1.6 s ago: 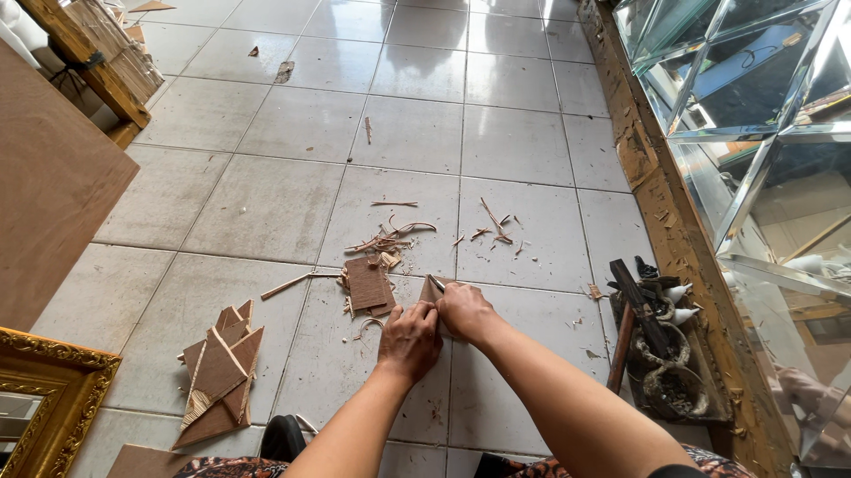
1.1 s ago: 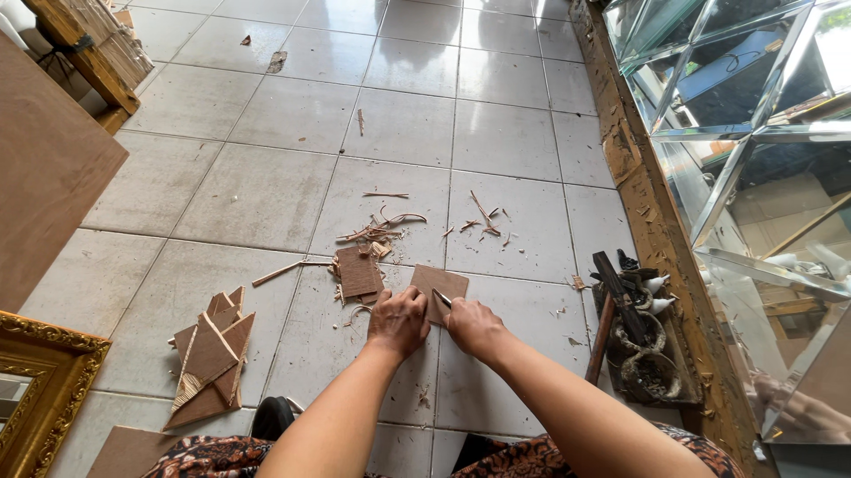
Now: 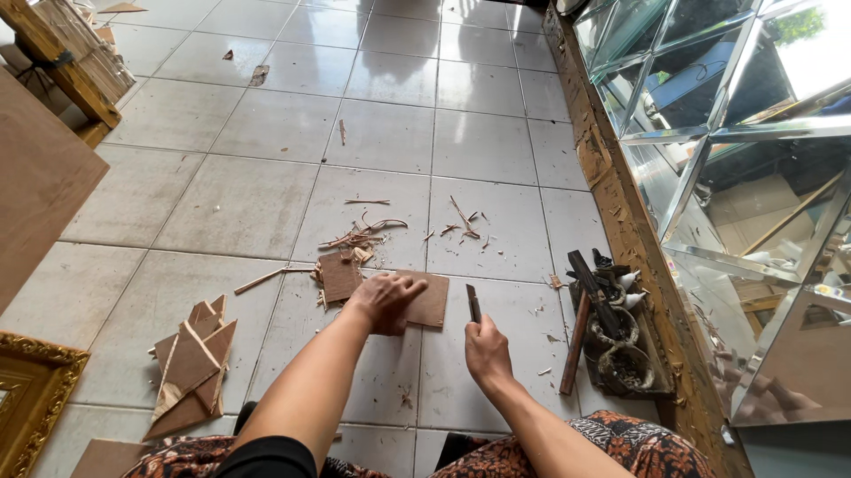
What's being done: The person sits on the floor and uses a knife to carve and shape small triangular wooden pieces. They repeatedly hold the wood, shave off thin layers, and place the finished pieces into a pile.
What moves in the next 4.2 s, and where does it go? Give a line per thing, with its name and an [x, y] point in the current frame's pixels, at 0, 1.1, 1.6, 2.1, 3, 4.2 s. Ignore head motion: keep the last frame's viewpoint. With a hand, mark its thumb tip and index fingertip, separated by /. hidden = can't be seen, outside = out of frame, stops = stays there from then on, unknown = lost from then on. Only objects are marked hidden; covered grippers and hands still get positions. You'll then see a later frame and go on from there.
utility knife: [473, 304] [410, 275] [409, 275] [415, 286] [471, 322] [468, 312]
plywood triangle with a pale face: [418, 303] [405, 287] [404, 283] [409, 284] [414, 308] [397, 330]
left hand: [401, 319]/[423, 287] [404, 321]/[404, 311] [410, 318]/[403, 310] [409, 312]/[400, 305] [406, 329]/[399, 310] [397, 315]/[410, 302]
right hand: [475, 328]/[472, 339] [420, 291]/[424, 293] [420, 292]/[425, 294] [425, 298]/[432, 304] [477, 338]/[480, 351] [405, 324]/[406, 309]

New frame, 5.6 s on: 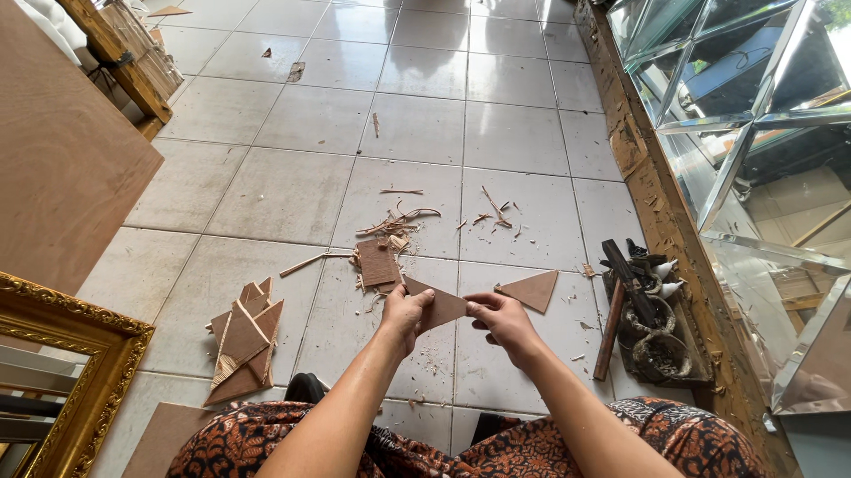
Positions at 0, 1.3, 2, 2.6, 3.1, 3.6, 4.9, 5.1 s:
plywood triangle with a pale face: [435, 304] [417, 308] stops
left hand: [435, 290]/[427, 285] [407, 303]/[414, 312] stops
right hand: [468, 305]/[466, 300] [463, 334]/[471, 339] [464, 333]/[473, 337] [462, 339]/[474, 346] [459, 338]/[467, 344] [457, 330]/[464, 339] [471, 329]/[474, 341] [472, 331]/[474, 339]

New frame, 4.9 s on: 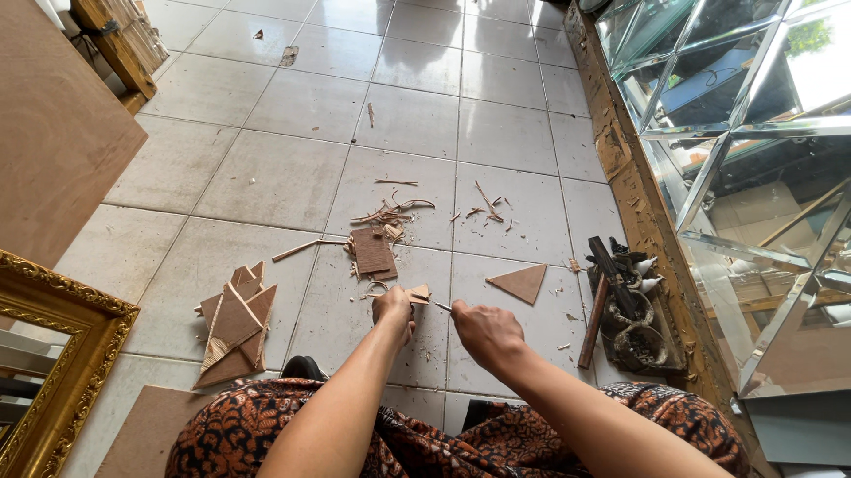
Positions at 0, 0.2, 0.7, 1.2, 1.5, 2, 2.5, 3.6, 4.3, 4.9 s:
utility knife: [441, 307] [442, 307] [440, 300] [436, 294] [450, 307] [447, 302] [438, 297] [497, 284] [453, 320] [442, 310]
plywood triangle with a pale face: [416, 295] [417, 295] [417, 298] [415, 299] [416, 300] [418, 300] [418, 296] [435, 321] [419, 309] [422, 311]
left hand: [398, 293]/[407, 302] [400, 294]/[409, 302] [402, 296]/[410, 303] [402, 295]/[410, 303] [402, 296]/[408, 304] [404, 296]/[410, 304] [403, 295]/[411, 303] [436, 312]/[429, 333] [409, 300]/[414, 314] [424, 305]/[422, 320]
right hand: [467, 314]/[469, 325] [467, 315]/[468, 324] [463, 309]/[463, 320] [458, 306]/[460, 314] [459, 311]/[468, 319] [457, 305]/[466, 316] [456, 309]/[459, 318] [477, 303]/[480, 308] [468, 331]/[471, 337] [454, 326]/[457, 333]

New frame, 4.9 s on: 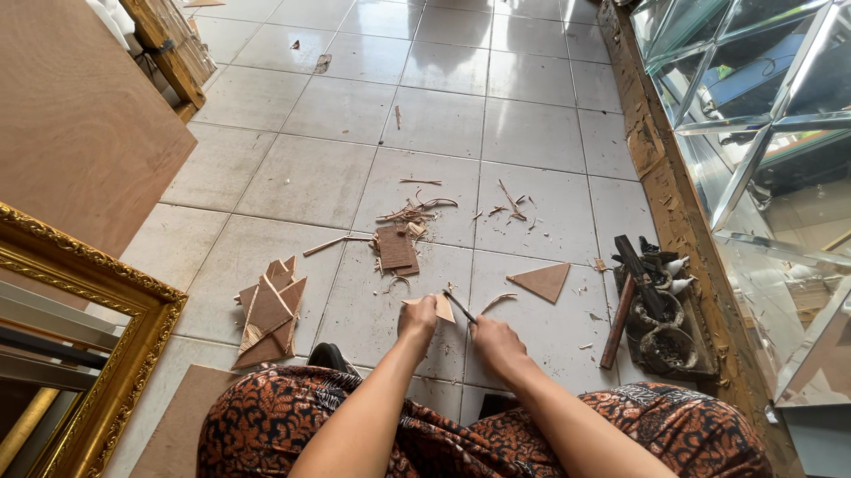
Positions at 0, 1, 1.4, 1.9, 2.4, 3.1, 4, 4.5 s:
utility knife: [461, 308] [504, 270] [518, 261] [514, 252] [515, 272] [492, 272] [513, 273] [468, 300]
plywood triangle with a pale face: [440, 308] [461, 301] [464, 291] [462, 285] [470, 293] [457, 328] [487, 314] [441, 290]
left hand: [441, 302]/[440, 317] [459, 290]/[448, 303] [456, 284]/[455, 291] [453, 277]/[448, 280] [472, 293]/[457, 275] [460, 301]/[463, 292] [477, 321]/[494, 300] [437, 299]/[436, 298]
right hand: [472, 324]/[476, 331] [485, 278]/[486, 296] [493, 272]/[506, 286] [495, 264]/[508, 280] [497, 287]/[504, 292] [467, 289]/[477, 299] [502, 279]/[497, 294] [477, 308]/[483, 327]

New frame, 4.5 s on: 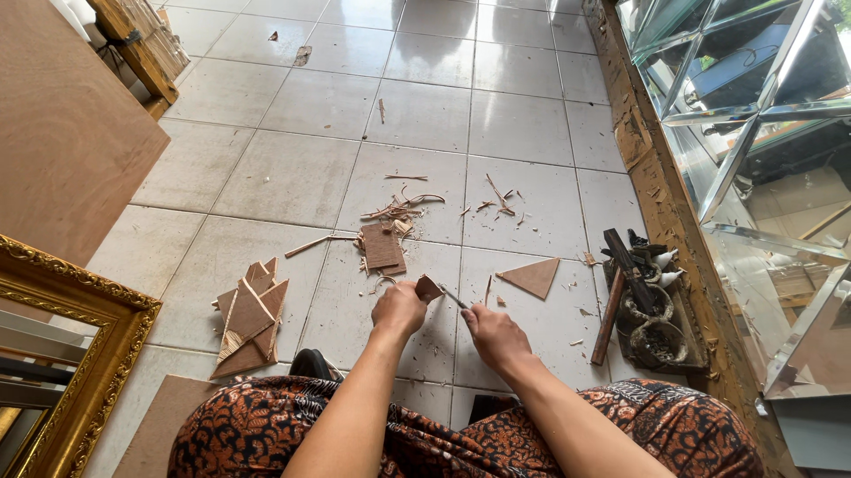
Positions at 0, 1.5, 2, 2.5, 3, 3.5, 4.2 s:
utility knife: [456, 300] [457, 308] [477, 287] [479, 280] [472, 281] [461, 325] [459, 325]
plywood triangle with a pale face: [428, 289] [430, 292] [433, 298] [448, 289] [417, 300] stops
left hand: [424, 299]/[423, 298] [425, 301]/[422, 298] [422, 310]/[433, 309] [466, 310]/[432, 304] [419, 296]/[424, 306] stops
right hand: [465, 308]/[472, 327] [462, 317]/[474, 335] [476, 301]/[476, 323] [468, 299]/[467, 310] [458, 289]/[460, 319] [465, 332]/[477, 343] [465, 332]/[474, 340]

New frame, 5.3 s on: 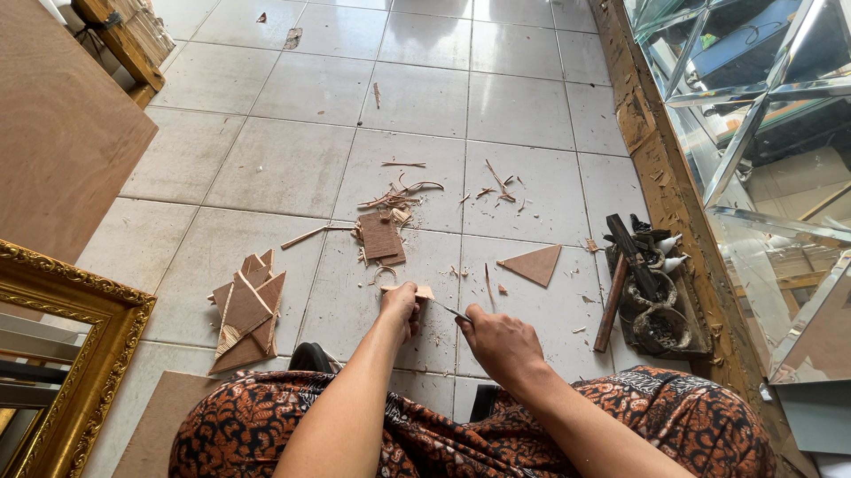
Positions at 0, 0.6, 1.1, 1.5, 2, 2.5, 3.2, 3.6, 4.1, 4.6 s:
utility knife: [456, 313] [457, 313] [454, 323] [452, 322] [445, 314] [447, 314] [453, 311] [459, 278] [484, 272] [443, 307]
right hand: [464, 320]/[474, 329] [464, 321]/[474, 330] [459, 330]/[473, 343] [456, 329]/[469, 340] [455, 325]/[467, 336] [453, 323]/[464, 338] [463, 323]/[473, 333] [435, 294]/[442, 302] [465, 290]/[466, 299] [453, 311]/[476, 339]

